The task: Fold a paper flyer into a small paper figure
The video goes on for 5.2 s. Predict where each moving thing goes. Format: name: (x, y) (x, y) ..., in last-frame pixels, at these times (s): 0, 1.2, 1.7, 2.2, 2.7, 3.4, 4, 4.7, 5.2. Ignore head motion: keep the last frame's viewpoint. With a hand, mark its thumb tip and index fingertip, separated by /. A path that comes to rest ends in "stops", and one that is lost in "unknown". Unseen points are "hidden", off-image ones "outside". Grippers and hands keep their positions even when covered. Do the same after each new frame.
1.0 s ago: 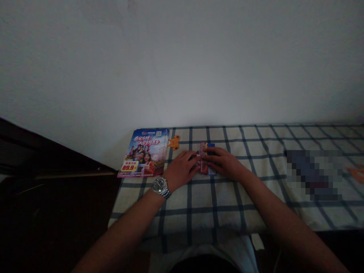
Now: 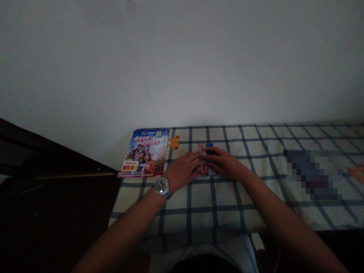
right hand: (210, 164)/(202, 158) (212, 163)/(206, 161) (212, 163)/(206, 161) (212, 162)/(207, 161) (211, 158)/(207, 157) (208, 152)/(207, 152) (207, 143)/(206, 145) (209, 145)/(208, 145) (207, 155)/(207, 154)

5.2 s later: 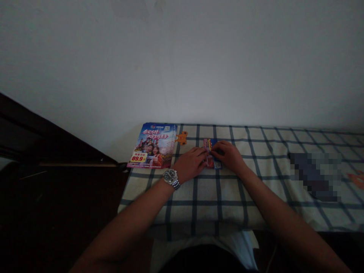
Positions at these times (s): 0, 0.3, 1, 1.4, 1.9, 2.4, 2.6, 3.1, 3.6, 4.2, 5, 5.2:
left hand: (207, 163)/(211, 155) (207, 163)/(210, 155) (206, 163)/(210, 155) (206, 163)/(210, 154) (207, 163)/(210, 154) (206, 164)/(210, 154) (206, 163)/(210, 154) (207, 162)/(209, 152) (207, 165)/(208, 153) (203, 159)/(207, 152) (197, 156)/(201, 152) (199, 153)/(201, 151)
right hand: (213, 152)/(212, 152) (213, 152)/(212, 152) (212, 162)/(211, 153) (213, 167)/(210, 153) (216, 161)/(212, 157) (217, 167)/(212, 163) (217, 167)/(212, 164) (216, 162)/(211, 156) (216, 158)/(210, 152) (214, 160)/(209, 152) (217, 157)/(213, 153) (220, 153)/(216, 152)

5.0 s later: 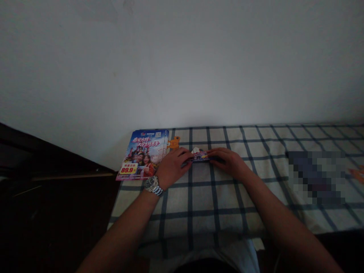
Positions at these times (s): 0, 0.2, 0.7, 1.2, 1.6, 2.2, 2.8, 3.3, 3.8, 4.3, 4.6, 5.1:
left hand: (191, 162)/(195, 157) (192, 159)/(195, 156) (191, 158)/(191, 147) (192, 159)/(192, 145) (200, 173)/(205, 166) (197, 167)/(200, 159) (200, 170)/(200, 156) (199, 171)/(201, 158) (198, 169)/(199, 160) (197, 165)/(200, 161) (198, 164)/(201, 158) (198, 162)/(199, 160)
right hand: (212, 161)/(207, 157) (214, 158)/(211, 157) (213, 156)/(212, 150) (212, 156)/(209, 149) (212, 157)/(208, 148) (212, 158)/(208, 156) (207, 167)/(203, 163) (209, 167)/(203, 160) (208, 167)/(203, 161) (208, 168)/(204, 163) (208, 163)/(207, 161) (207, 159)/(206, 157)

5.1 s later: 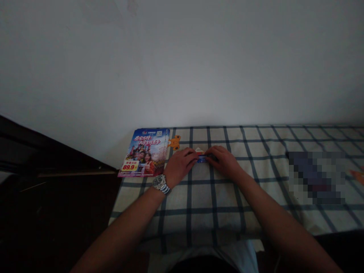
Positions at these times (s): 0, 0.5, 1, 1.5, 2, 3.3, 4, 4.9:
left hand: (198, 161)/(199, 159) (197, 164)/(201, 160) (197, 165)/(202, 158) (198, 166)/(201, 158) (203, 171)/(205, 163) (203, 176)/(208, 165) (204, 176)/(208, 165) (200, 171)/(206, 165)
right hand: (207, 159)/(206, 157) (207, 158)/(205, 157) (209, 158)/(204, 156) (208, 161)/(202, 156) (208, 162)/(203, 157) (210, 162)/(205, 159) (209, 161)/(203, 152) (208, 166)/(204, 153)

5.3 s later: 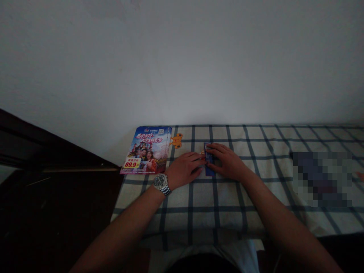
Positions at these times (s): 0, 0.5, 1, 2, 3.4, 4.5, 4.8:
right hand: (210, 165)/(205, 152) (210, 164)/(205, 152) (210, 165)/(205, 152) (210, 165)/(205, 152) (215, 157)/(211, 158) stops

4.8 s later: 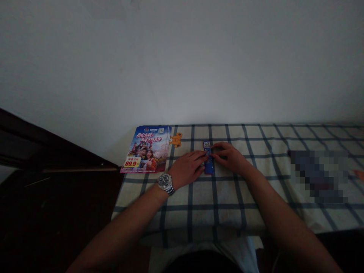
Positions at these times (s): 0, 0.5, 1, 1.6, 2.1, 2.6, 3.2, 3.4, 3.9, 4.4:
right hand: (214, 157)/(211, 159) (213, 153)/(212, 151) (213, 152)/(212, 151) (212, 144)/(212, 145) (213, 141)/(213, 141) (215, 152)/(215, 152) (214, 154)/(213, 155) (214, 156)/(212, 155) (214, 164)/(210, 157) (214, 171)/(210, 156)

